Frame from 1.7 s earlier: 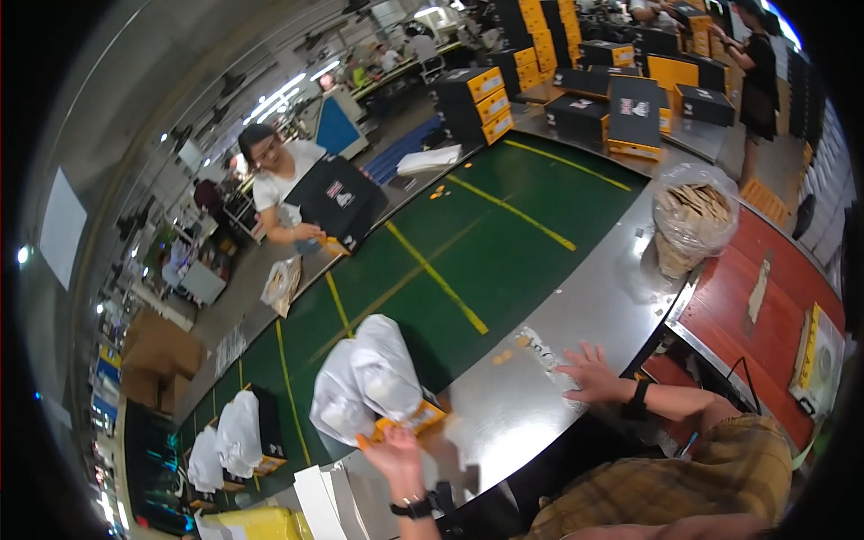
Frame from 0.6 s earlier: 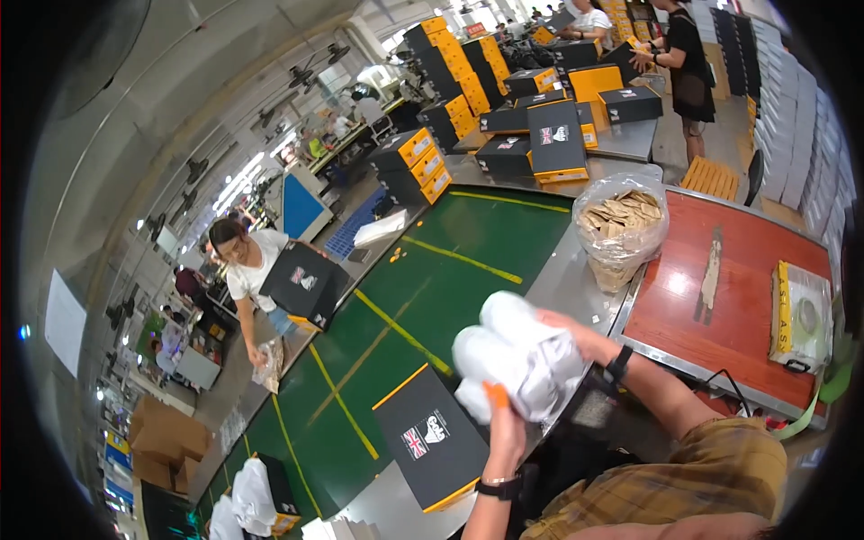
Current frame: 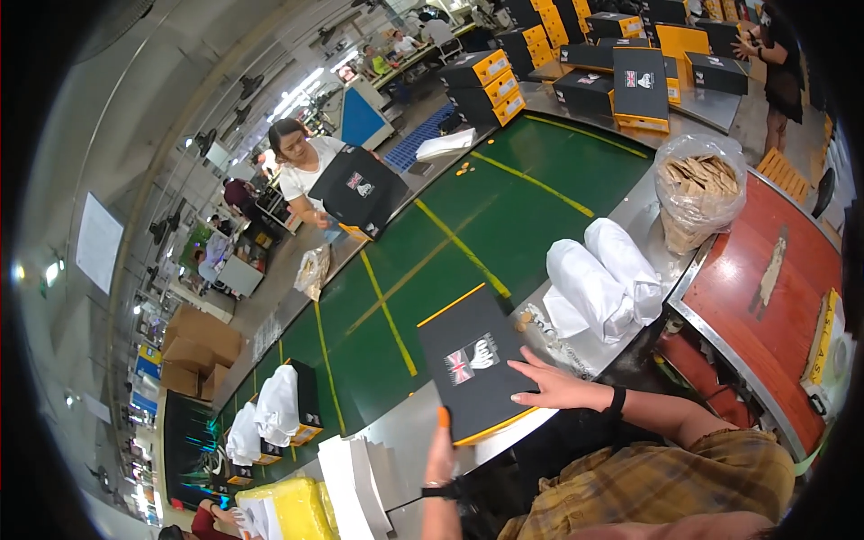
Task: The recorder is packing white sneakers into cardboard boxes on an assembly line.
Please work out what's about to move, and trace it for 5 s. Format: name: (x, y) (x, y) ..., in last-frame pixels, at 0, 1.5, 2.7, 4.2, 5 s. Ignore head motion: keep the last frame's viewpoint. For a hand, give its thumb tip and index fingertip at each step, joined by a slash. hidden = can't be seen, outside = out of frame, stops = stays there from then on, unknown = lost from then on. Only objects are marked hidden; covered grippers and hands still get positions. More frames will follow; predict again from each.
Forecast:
black and orange shoebox: (475, 364) (502, 331) (466, 331) (474, 368) (474, 368)
white paper-wrapped sneaker: (587, 289) (587, 289) (587, 289) (519, 401) (502, 391)
left hand: (436, 413)/(449, 407) (426, 366)/(432, 370) (471, 426)/(485, 417) (504, 454)/(505, 443) (509, 438)/(510, 428)
right hand: (518, 402)/(515, 368) (594, 225)/(551, 210) (502, 269)/(482, 235) (512, 407)/(481, 395) (526, 416)/(493, 381)

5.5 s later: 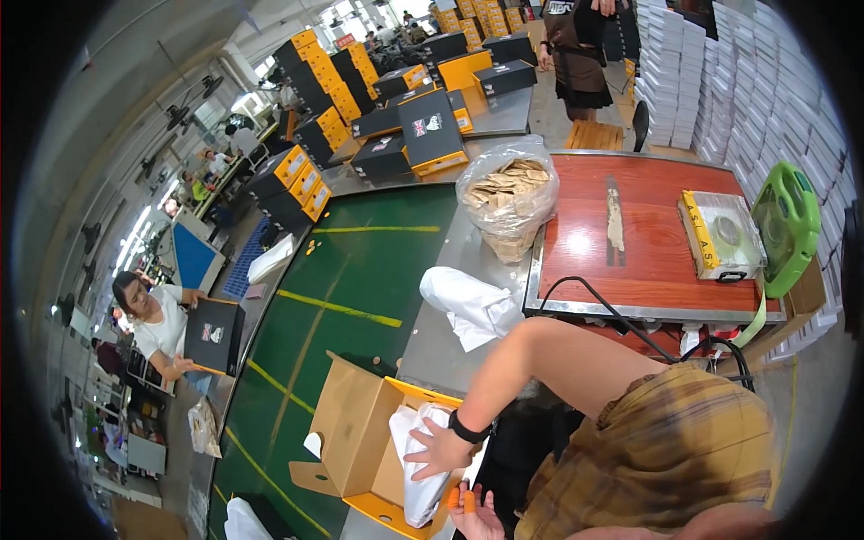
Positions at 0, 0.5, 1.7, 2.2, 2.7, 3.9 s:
white paper-wrapped sneaker: (424, 462) (426, 453) (410, 467) (425, 462) (437, 456) (442, 463)
white cardboard divider sheet: outside outside outside outside outside (415, 431)
left hand: (468, 492)/(455, 484) (461, 514)/(464, 507) outside outside outside (424, 479)/(407, 467)
right hand: (475, 460)/(417, 480) (463, 452)/(427, 472) (483, 443)/(413, 438) (466, 459)/(418, 450) (473, 453)/(432, 464) (424, 403)/(394, 393)

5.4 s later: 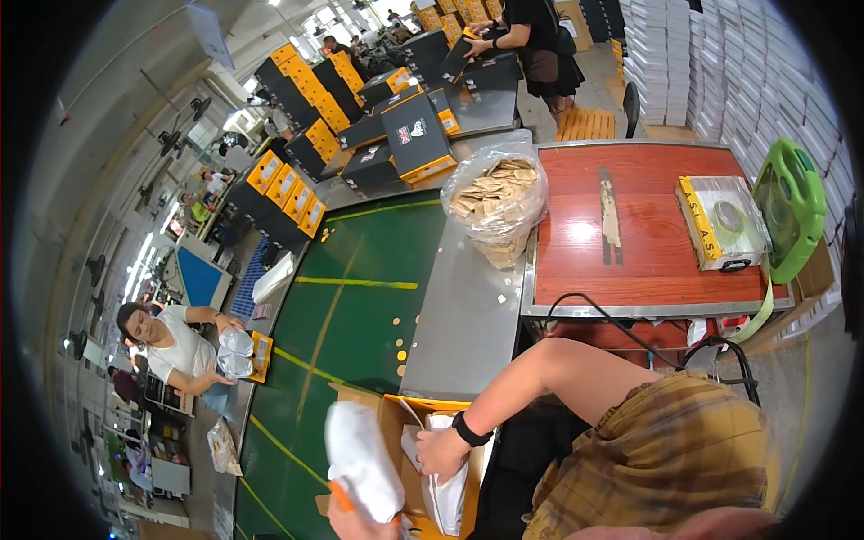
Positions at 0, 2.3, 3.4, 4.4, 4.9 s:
black and orange shoebox: (412, 459) (410, 444) (412, 456) (432, 462) (432, 483)
white paper-wrapped sneaker: (362, 459) (396, 474) stops
left hand: (395, 503)/(349, 480) (425, 502)/(397, 506) (397, 525)/(385, 522) (446, 530)/(434, 528) (407, 533)/(399, 524)
right hand: (447, 481)/(434, 469) (358, 345)/(372, 375) (436, 363)/(413, 362) (445, 418)/(414, 397) (467, 424)/(425, 396)

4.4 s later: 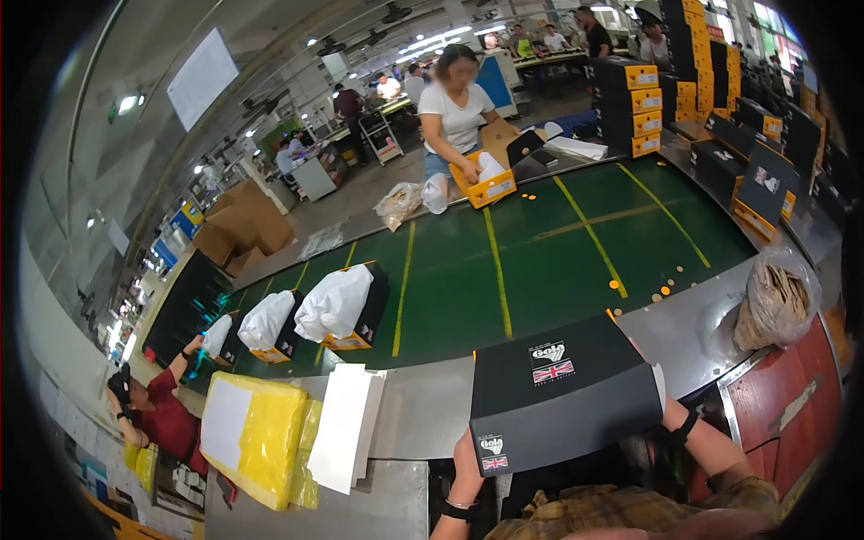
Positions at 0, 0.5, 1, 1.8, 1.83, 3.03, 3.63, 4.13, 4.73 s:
black and orange shoebox: (564, 391) (552, 403) (555, 356) (545, 350) (546, 350) (548, 375) (549, 391) (555, 396) (556, 403)
left hand: (491, 438)/(486, 427) (482, 410)/(486, 398) (448, 384)/(446, 376) (606, 363)/(595, 357) (605, 362)/(596, 354) (499, 426)/(483, 431) (466, 435)/(462, 428) (426, 399)/(417, 374) (504, 425)/(501, 394)
right hand: (617, 377)/(620, 341) (616, 399)/(623, 350) (623, 319)/(612, 312) (621, 331)/(616, 326) (619, 331)/(615, 326) (622, 360)/(626, 323) (616, 384)/(612, 352) (643, 346)/(639, 321) (592, 390)/(582, 364)

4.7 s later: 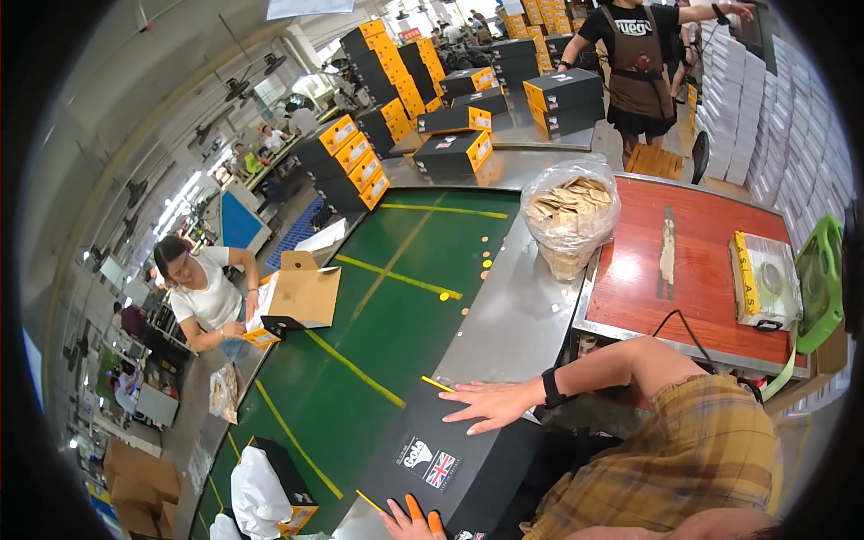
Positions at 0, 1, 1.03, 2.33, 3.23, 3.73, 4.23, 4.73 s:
black and orange shoebox: (452, 470) (455, 463) (450, 462) (402, 436) (402, 447) (412, 444) (470, 161) hidden
left hand: (435, 515)/(408, 497) (426, 539)/(435, 527) (424, 536)/(430, 524) (349, 481)/(358, 489) (341, 487)/(332, 472) (377, 502)/(371, 487) (364, 539)/(356, 531) (301, 520)/(313, 516)
right hand: (474, 433)/(447, 420) (494, 370)/(471, 376) (493, 356)/(465, 366) (431, 330)/(414, 333) (454, 366)/(445, 365) (452, 419)/(397, 410) (523, 165)/(483, 137) (523, 416)/(483, 386)

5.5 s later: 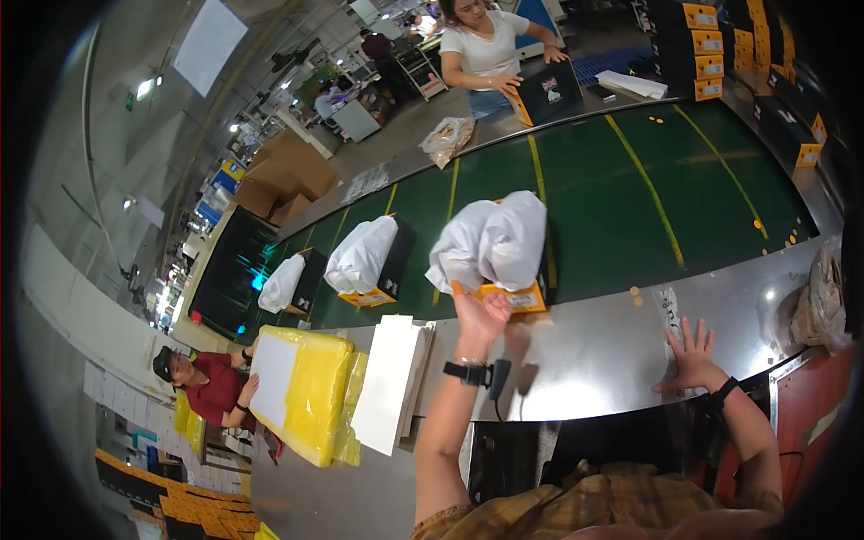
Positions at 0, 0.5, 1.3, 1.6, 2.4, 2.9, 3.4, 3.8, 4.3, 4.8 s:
black and orange shoebox: (520, 277) (567, 340) (567, 340) (571, 333) (566, 345) (624, 335) (604, 206) (595, 243) (606, 271) (612, 326)
white paper-wrapped sneaker: (463, 247) (538, 343) (715, 325) (726, 347) (726, 347) (726, 347) (726, 347) (726, 347) (726, 347) (714, 308)
white paper-wrapped sneaker: (514, 239) (600, 344) (750, 321) (761, 326) stops
left hand: (449, 281)/(487, 278) (491, 424)/(498, 410) (712, 382)/(715, 351) (528, 334)/(523, 315) (474, 343)/(499, 321) (549, 303)/(521, 274) (492, 246)/(496, 239) (524, 277)/(523, 267) (567, 364)/(581, 362) (565, 401)/(586, 414)
right hand: (659, 395)/(674, 333) (620, 339)/(624, 311) (762, 319)/(748, 312) (705, 365)/(720, 322) (623, 387)/(617, 347) (732, 283)/(702, 227) (784, 229)/(772, 202) (705, 295)/(703, 264) (686, 241)/(683, 181) (706, 324)/(724, 274)

